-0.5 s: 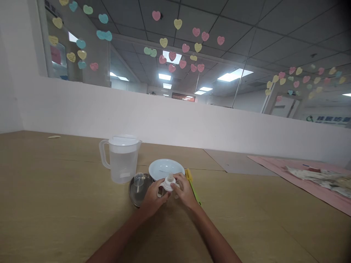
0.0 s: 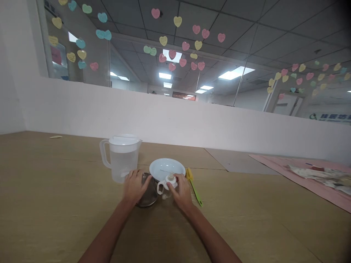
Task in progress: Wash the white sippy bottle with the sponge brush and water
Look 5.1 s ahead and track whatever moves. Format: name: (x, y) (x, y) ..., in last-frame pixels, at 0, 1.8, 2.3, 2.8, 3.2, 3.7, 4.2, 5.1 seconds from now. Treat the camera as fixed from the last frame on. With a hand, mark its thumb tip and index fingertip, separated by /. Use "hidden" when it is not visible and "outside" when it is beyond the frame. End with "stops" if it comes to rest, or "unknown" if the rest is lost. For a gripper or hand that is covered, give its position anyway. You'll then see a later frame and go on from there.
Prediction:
clear dome bottle cap: (141, 179) (173, 174) (173, 175) (172, 175) (172, 175) (173, 178) stops
right hand: (169, 183)/(172, 177) (169, 185)/(176, 170) (169, 185)/(175, 170) unknown

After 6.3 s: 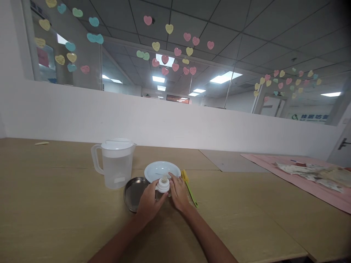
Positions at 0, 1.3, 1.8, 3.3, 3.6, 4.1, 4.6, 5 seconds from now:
white screw collar with teat: (164, 184) (166, 186) (168, 185) (183, 169) (192, 168) (190, 173) (191, 171) (176, 173)
thin straw with white weight: hidden hidden hidden (174, 179) (177, 177) (177, 177) (176, 176) (166, 174)
left hand: (166, 192)/(163, 182) (168, 196)/(166, 182) (169, 200)/(165, 178) (171, 200)/(169, 182) stops
right hand: (172, 182)/(168, 174) (171, 183)/(170, 179) (168, 188)/(166, 177) (183, 174)/(186, 167) (189, 171)/(193, 170) (185, 172)/(191, 174) (185, 170)/(188, 171) (174, 176)/(179, 171)

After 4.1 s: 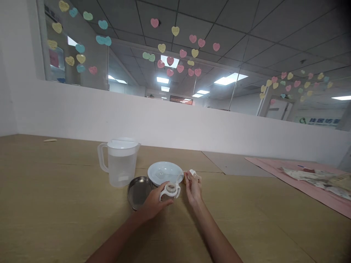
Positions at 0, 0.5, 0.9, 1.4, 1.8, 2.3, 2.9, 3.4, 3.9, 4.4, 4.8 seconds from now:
white screw collar with teat: (194, 174) (194, 172) (180, 174) (180, 174) (180, 173) (181, 174) (179, 177) stops
thin straw with white weight: (180, 178) (179, 176) (170, 174) stops
right hand: (189, 173)/(194, 175) (189, 171)/(191, 172) (177, 176)/(183, 172) unknown

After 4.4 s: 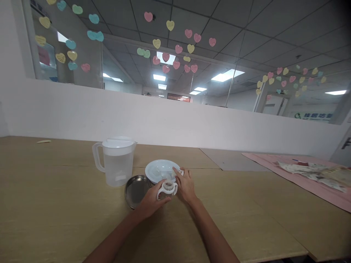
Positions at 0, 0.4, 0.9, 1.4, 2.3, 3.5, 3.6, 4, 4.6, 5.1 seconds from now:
white screw collar with teat: (180, 173) (178, 175) (170, 179) (166, 176) stops
translucent lidded water pitcher: (118, 161) (118, 161) (118, 161) (118, 161) hidden (131, 161) (132, 161) (132, 161) (144, 166) (135, 154)
left hand: (172, 197)/(171, 182) (171, 197)/(170, 182) (171, 198)/(170, 180) (145, 173)/(142, 165) unknown
right hand: (178, 176)/(173, 168) (178, 176)/(177, 166) (175, 177)/(174, 173) (178, 174)/(176, 175) (174, 180)/(173, 189) stops

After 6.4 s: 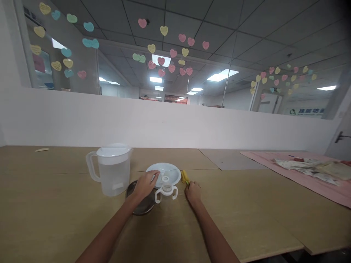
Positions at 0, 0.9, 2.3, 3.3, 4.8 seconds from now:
yellow sponge brush with green handle: (189, 186) (187, 183) (179, 172) (176, 176) (182, 171)
left hand: (158, 175)/(161, 174) (163, 171)/(163, 171) (167, 169)/(166, 160) (166, 159)/(167, 155) unknown
right hand: (190, 186)/(190, 186) (189, 185)/(188, 186) (183, 179)/(179, 173) (182, 181)/(178, 176) (187, 179)/(184, 174)

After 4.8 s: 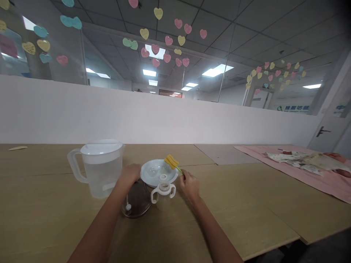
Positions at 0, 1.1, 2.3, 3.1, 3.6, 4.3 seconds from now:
clear dome bottle cap: (153, 172) (154, 165) (166, 165) (163, 169) stops
yellow sponge brush with green handle: (178, 169) (177, 166) (178, 172) (173, 178) (173, 178) (175, 180)
right hand: (184, 176)/(181, 172) (182, 176)/(178, 169) (179, 175)/(181, 180) (173, 179)/(175, 185) (174, 180)/(174, 185) (174, 182)/(174, 188)

